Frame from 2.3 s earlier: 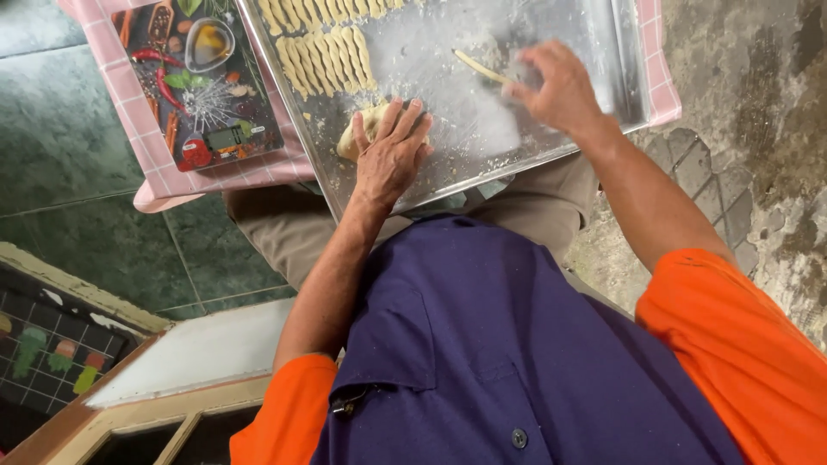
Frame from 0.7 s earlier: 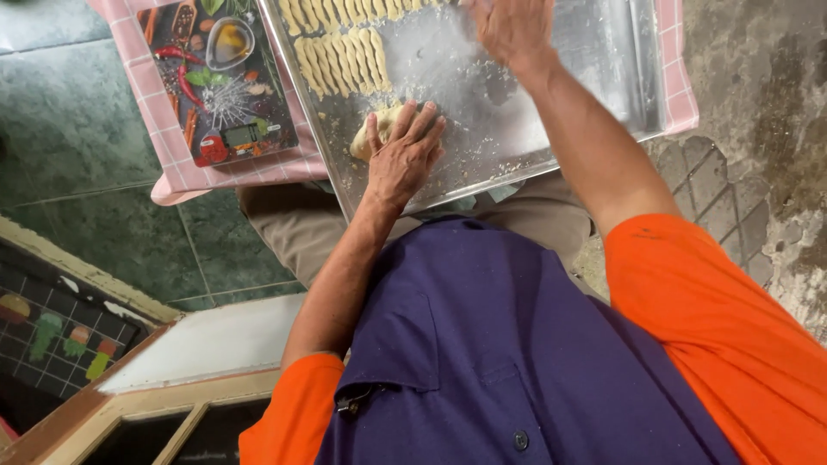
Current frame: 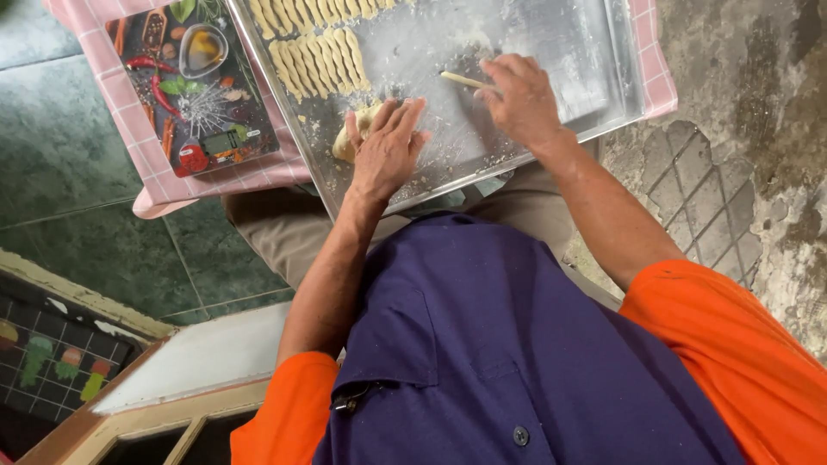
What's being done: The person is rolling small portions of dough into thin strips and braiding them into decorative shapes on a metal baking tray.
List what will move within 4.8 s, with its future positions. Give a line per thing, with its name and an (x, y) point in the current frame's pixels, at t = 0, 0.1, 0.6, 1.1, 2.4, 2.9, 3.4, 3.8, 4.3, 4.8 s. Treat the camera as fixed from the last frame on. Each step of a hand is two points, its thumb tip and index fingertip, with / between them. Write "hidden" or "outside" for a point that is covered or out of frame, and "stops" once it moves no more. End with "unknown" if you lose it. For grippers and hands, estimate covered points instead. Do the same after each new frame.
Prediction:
thin dough strip: (470, 83) (466, 82) (461, 100) (444, 108) (431, 130) (426, 118) (408, 92) (376, 60) (367, 51) (360, 53)
left hand: (426, 132)/(423, 103) (425, 126)/(423, 98) (453, 117)/(465, 119) (437, 120)/(452, 111) (417, 143)/(416, 125) (411, 139)/(410, 125) (399, 120)/(399, 110) (376, 92)/(384, 108) (374, 85)/(378, 92) (360, 98)/(370, 103)
right hand: (480, 89)/(484, 62) (480, 95)/(481, 81) (473, 85)/(467, 81) (458, 91)/(453, 94) (449, 117)/(447, 113) (441, 99)/(442, 95) (415, 65)/(419, 71) (374, 30)/(373, 34) (354, 23)/(355, 24) (350, 22)/(354, 25)

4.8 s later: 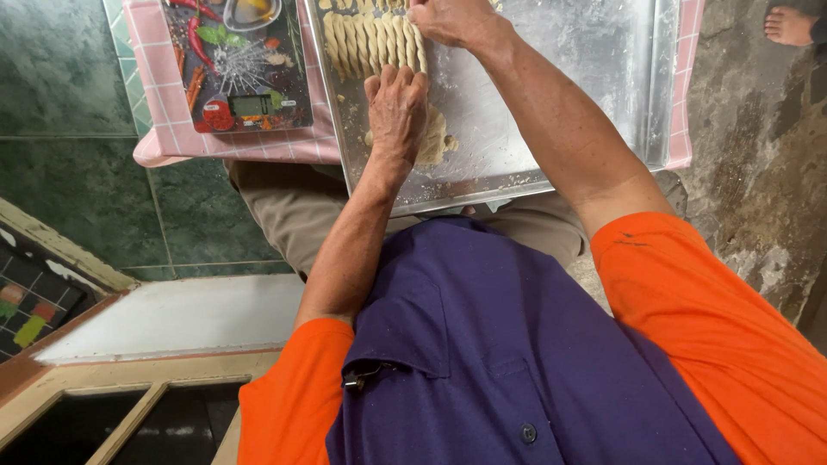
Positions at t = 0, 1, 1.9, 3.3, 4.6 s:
left hand: (406, 91)/(416, 98) (412, 94)/(417, 96) (419, 106)/(415, 110) (399, 106)/(417, 81) (435, 166)/(423, 114)
right hand: (416, 13)/(417, 17) (442, 21)/(429, 32) (419, 87)/(428, 83) (423, 103)/(426, 102) (452, 118)/(443, 116)

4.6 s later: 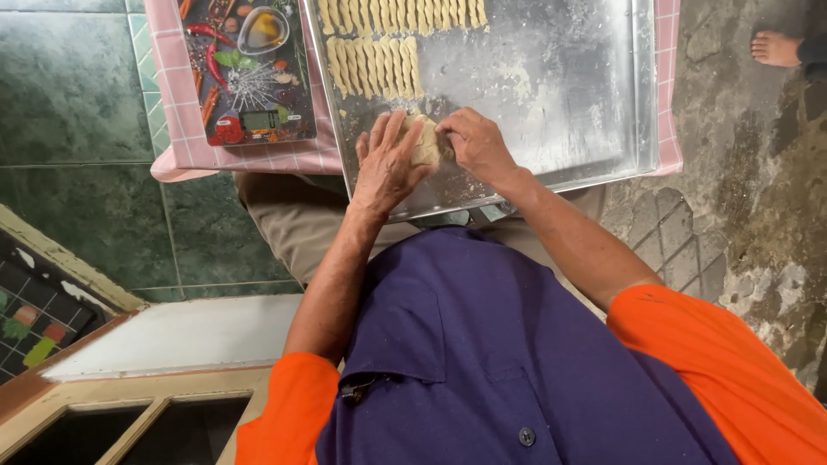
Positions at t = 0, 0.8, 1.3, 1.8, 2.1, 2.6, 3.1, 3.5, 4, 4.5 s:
small dough piece: hidden hidden (445, 163) (433, 151) (363, 117) (228, 52) (242, 62) stops
left hand: (430, 174)/(418, 126) (428, 176)/(425, 129) (430, 175)/(425, 128) (414, 149)/(424, 140) (271, 85)/(270, 65) (233, 53)/(234, 39) (179, 56)/(170, 28) (164, 72)/(160, 41) (194, 67)/(187, 39) (253, 68)/(236, 57)
right hand: (445, 129)/(437, 129) (447, 158)/(440, 147) (455, 176)/(452, 165) (446, 155)/(437, 150) (462, 152)/(452, 151) (484, 150)/(478, 146) (473, 161)/(471, 152) stops

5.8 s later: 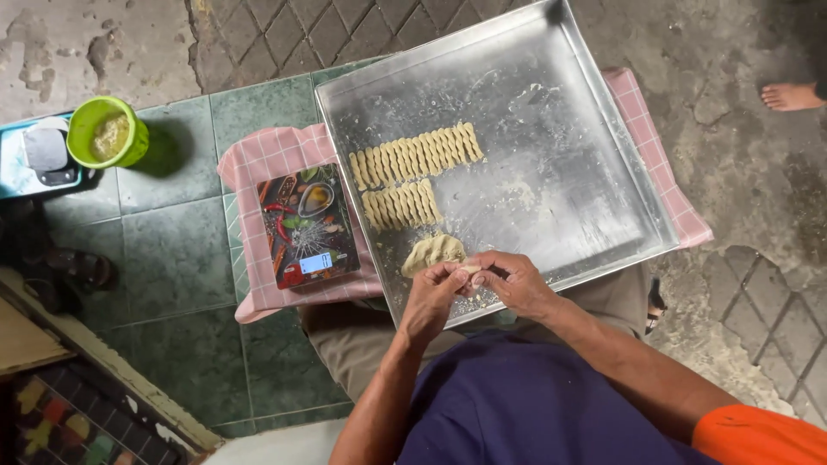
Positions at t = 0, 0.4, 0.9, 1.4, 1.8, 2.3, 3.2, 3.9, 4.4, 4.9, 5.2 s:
right hand: (471, 272)/(472, 268) (475, 258)/(478, 253) (475, 267)/(473, 264) (478, 256)/(478, 259) (467, 272)/(467, 267) (480, 260)/(486, 247) (472, 271)/(482, 257) (470, 276)/(469, 262) (475, 258)/(474, 253) (466, 265)/(473, 258) (468, 273)/(466, 259)

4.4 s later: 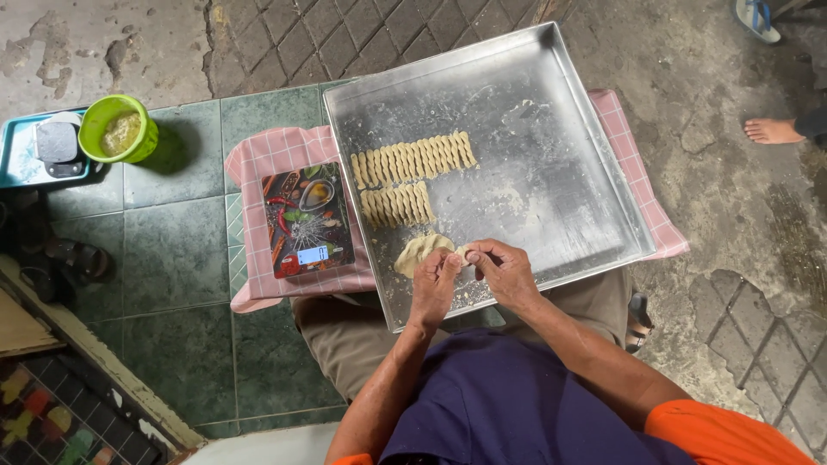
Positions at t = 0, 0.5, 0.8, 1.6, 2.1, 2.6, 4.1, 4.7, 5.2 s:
small dough piece: (463, 253) (461, 258) (458, 260) (463, 258) (467, 258) (459, 252) (468, 259) (489, 247) (512, 216)
left hand: (456, 253)/(461, 268) (454, 252)/(458, 260) (458, 256)/(458, 269) (462, 258)/(460, 251) (463, 261)/(470, 263) (461, 254)/(460, 249) (465, 255)/(474, 256) (470, 265)/(471, 249) (456, 270)/(447, 242)
right hand: (465, 254)/(465, 251) (456, 261)/(464, 255) (458, 268)/(457, 254) (461, 260)/(460, 251) (466, 258)/(464, 253) (467, 254)/(460, 249) (461, 266)/(466, 241) (484, 246)/(486, 236) (479, 200)/(489, 174)

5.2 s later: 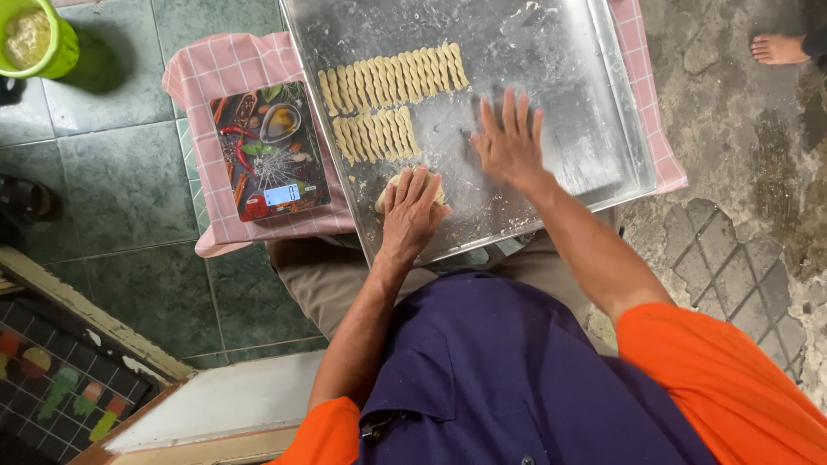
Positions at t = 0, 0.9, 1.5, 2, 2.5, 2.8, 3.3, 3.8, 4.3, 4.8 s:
small dough piece: (510, 149) (492, 181) (512, 114) (495, 162) (508, 115) (501, 149) (504, 107) (507, 155) (513, 115) (513, 115)
left hand: (447, 210)/(438, 179) (448, 203)/(442, 174) (457, 196)/(440, 176) (454, 192)/(441, 179) (465, 183)/(455, 147) (462, 177)/(455, 149) (463, 178)/(456, 149) (460, 177)/(456, 148) stops
right hand: (475, 130)/(486, 98) (453, 186)/(462, 138) (466, 79)/(479, 32) (453, 171)/(457, 125) (468, 76)/(475, 29) (460, 157)/(459, 109) (469, 66)/(476, 19) (465, 160)/(467, 113) (465, 106)/(472, 58) (463, 104)/(474, 56)

